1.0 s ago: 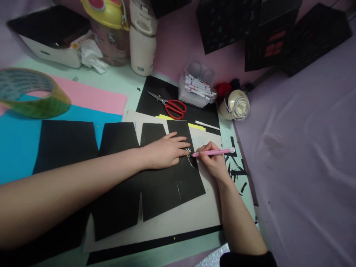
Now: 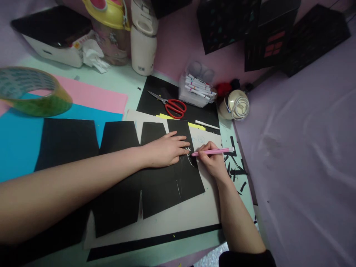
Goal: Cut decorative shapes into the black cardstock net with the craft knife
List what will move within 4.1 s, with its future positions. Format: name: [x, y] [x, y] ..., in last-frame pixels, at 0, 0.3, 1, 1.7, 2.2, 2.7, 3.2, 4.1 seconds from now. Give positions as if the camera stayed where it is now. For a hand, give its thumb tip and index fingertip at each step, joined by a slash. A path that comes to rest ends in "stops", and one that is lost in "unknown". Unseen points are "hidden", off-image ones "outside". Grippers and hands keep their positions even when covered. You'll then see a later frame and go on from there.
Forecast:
right hand: [198, 150]/[205, 154] [199, 150]/[206, 154] [200, 150]/[199, 153] [201, 156]/[200, 155] [199, 156]/[197, 156] stops

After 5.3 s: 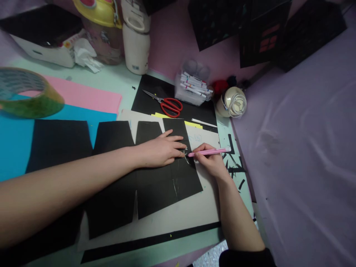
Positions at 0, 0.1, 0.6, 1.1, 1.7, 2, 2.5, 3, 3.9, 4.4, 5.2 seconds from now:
pink craft knife: [209, 152] [209, 152] [205, 144] [206, 144] [205, 143] [205, 141] [207, 141] [208, 148] stops
right hand: [196, 154]/[195, 155] [196, 153]/[195, 154] [194, 152]/[193, 151] [193, 151]/[197, 150] [193, 151]/[193, 149] [194, 147]/[191, 149] [194, 147]/[194, 149] [193, 152]/[197, 153] stops

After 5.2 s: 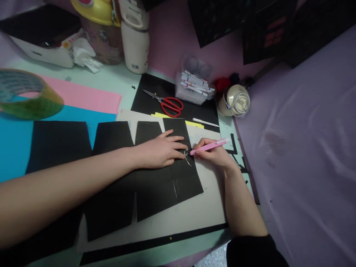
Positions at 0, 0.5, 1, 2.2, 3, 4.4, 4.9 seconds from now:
pink craft knife: [209, 147] [209, 147] [208, 148] [211, 144] [188, 153] [201, 155] [215, 155]
right hand: [195, 152]/[198, 152] [194, 154]/[196, 152] [194, 155]/[195, 153] [197, 148]/[196, 143] [183, 154]/[177, 138] [189, 154]/[192, 138] [201, 152]/[199, 150]

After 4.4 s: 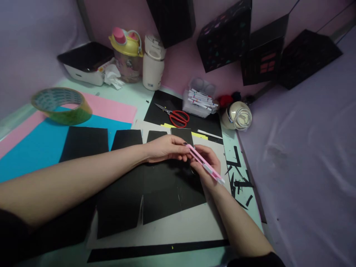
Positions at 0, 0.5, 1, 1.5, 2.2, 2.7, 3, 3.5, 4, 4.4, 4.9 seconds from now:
pink craft knife: [205, 163] [219, 165] [215, 171] [212, 178] [212, 177] [212, 177] [211, 177] [212, 178] [214, 170] [220, 164] [215, 167]
left hand: [192, 149]/[191, 151] [183, 161]/[192, 163] stops
right hand: [194, 162]/[197, 147] [205, 161]/[203, 159] [199, 164]/[198, 165] [197, 165]/[196, 167] [197, 165]/[196, 167] [197, 165]/[196, 169] [196, 165]/[196, 169] [197, 165]/[197, 171] [200, 162]/[199, 167] [205, 160]/[205, 158] [201, 163]/[206, 166]

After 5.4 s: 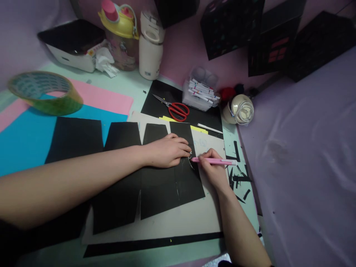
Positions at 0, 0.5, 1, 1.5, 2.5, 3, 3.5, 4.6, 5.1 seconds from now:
pink craft knife: [214, 161] [214, 160] [212, 154] [215, 154] [214, 154] [214, 155] [213, 156] [215, 159] [215, 156]
right hand: [200, 156]/[205, 162] [200, 155]/[205, 161] [199, 152]/[201, 156] [201, 152]/[203, 155] stops

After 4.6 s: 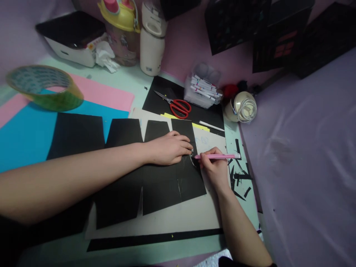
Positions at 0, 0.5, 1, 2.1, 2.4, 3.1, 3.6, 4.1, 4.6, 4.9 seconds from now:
pink craft knife: [216, 156] [217, 154] [217, 153] [215, 151] [214, 152] [215, 152] [223, 156] [204, 158] [208, 157] [218, 160]
right hand: [201, 153]/[206, 158] [202, 151]/[206, 156] [203, 152]/[205, 155] [202, 153]/[203, 154] [202, 153]/[202, 154] [202, 154]/[202, 154] [210, 148]/[207, 145] [195, 156]/[195, 155] [195, 153]/[198, 152] [209, 148]/[205, 142]

